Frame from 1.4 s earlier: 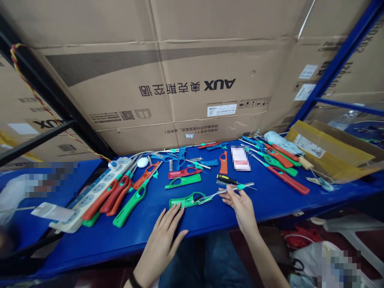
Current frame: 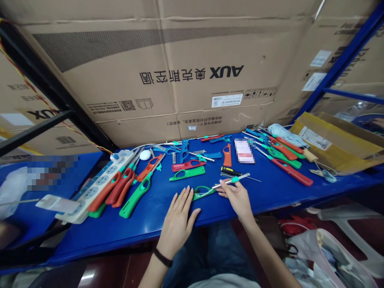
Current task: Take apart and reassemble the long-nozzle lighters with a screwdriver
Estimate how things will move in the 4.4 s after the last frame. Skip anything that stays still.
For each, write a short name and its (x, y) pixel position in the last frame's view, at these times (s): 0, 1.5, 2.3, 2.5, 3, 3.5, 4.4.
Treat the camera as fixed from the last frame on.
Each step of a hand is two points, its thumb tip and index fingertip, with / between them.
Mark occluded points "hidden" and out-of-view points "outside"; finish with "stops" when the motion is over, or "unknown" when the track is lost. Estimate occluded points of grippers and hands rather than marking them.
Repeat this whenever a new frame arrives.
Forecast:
metal lighter nozzle with teal tip: (231, 181) (233, 187) stops
left hand: (198, 210)/(196, 189) (191, 206)/(192, 188) (192, 202)/(196, 193) (193, 199)/(197, 195) (194, 198)/(195, 195) (196, 199)/(195, 196) (191, 201)/(196, 198)
right hand: (219, 182)/(222, 182) (205, 192)/(203, 193) (206, 193)/(202, 194) stops

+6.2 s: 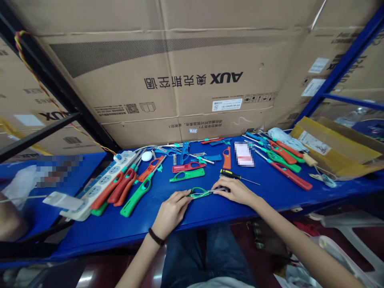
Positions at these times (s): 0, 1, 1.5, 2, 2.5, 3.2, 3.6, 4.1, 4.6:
green lighter casing half: (193, 194) (192, 195) (188, 195) (187, 195) (183, 194) (191, 191) (190, 192) (195, 192) (197, 193)
left hand: (190, 201)/(194, 200) (190, 202)/(194, 201) (202, 207)/(207, 194) (199, 207)/(203, 196) (206, 206)/(210, 192) (194, 202)/(202, 197) (193, 197)/(193, 198) (194, 194)/(193, 197) (191, 194)/(192, 194)

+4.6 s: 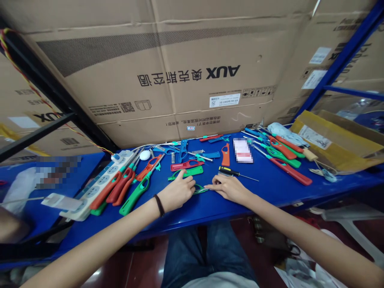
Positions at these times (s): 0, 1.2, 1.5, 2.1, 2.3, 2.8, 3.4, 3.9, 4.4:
green lighter casing half: (196, 190) (183, 191) (181, 193) (185, 192) stops
metal lighter nozzle with teal tip: hidden hidden hidden (213, 187) (214, 186) (217, 185) (223, 183) stops
small teal trigger: hidden hidden hidden hidden hidden (200, 160) (195, 176) (187, 182) (186, 185)
left hand: (189, 192)/(190, 192) (200, 206)/(208, 191) (201, 206)/(206, 189) (190, 161)/(190, 158) (201, 163)/(195, 159) (207, 161)/(203, 162) (194, 178)/(194, 175) (186, 185)/(184, 186) (184, 182)/(183, 186)
right hand: (214, 187)/(204, 188) (214, 191)/(204, 187) (214, 187)/(203, 179) (219, 179)/(211, 174) (219, 179)/(210, 175) (220, 176)/(215, 170) (200, 180)/(197, 176) (189, 188)/(188, 179) (191, 187)/(187, 183)

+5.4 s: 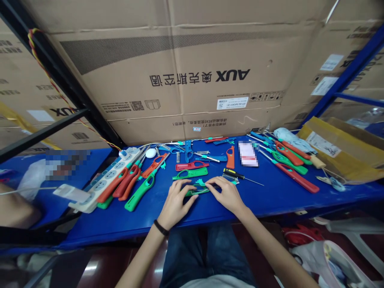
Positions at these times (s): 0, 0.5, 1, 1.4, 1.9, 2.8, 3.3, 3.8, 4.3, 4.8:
green lighter casing half: (193, 192) (199, 191) (193, 192) (191, 193) (190, 195) (191, 198) stops
small teal trigger: (200, 183) (204, 182) (201, 187) (197, 188) (196, 191) (198, 194) (197, 195) stops
left hand: (196, 195)/(196, 189) (200, 190)/(200, 191) (194, 195)/(196, 195) (191, 198)/(193, 196) (186, 201)/(192, 198) (194, 201)/(196, 199) (193, 203)/(196, 204) stops
right hand: (208, 184)/(205, 185) (212, 184)/(209, 185) (208, 188)/(206, 190) (205, 188)/(202, 190) (202, 188)/(202, 190) (203, 192)/(204, 195) (204, 194)/(204, 196) (203, 196)/(203, 198) (202, 195)/(202, 198) (202, 196)/(200, 198)

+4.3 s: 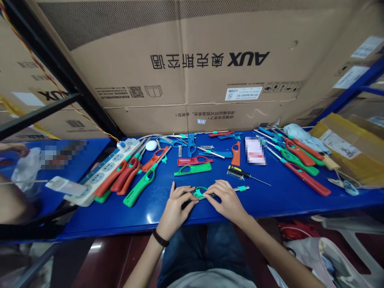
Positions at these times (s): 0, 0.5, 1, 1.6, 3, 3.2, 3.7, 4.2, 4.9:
small clear gas tank: (180, 151) (180, 151) (180, 151) (180, 151) (180, 151) (180, 151) (187, 177) (187, 193) (188, 192)
left hand: (197, 201)/(198, 202) (196, 201)/(196, 202) (196, 201)/(196, 204) (195, 201)/(195, 203) (184, 168)/(184, 171) (183, 150)/(177, 151) (188, 179)/(188, 176) (189, 197)/(191, 192) (187, 195)/(190, 191)
right hand: (205, 194)/(205, 197) (206, 195)/(203, 197) (205, 195)/(203, 198) (209, 201)/(196, 193) (200, 194)/(197, 193) (203, 193)/(194, 192) (202, 191)/(198, 191) stops

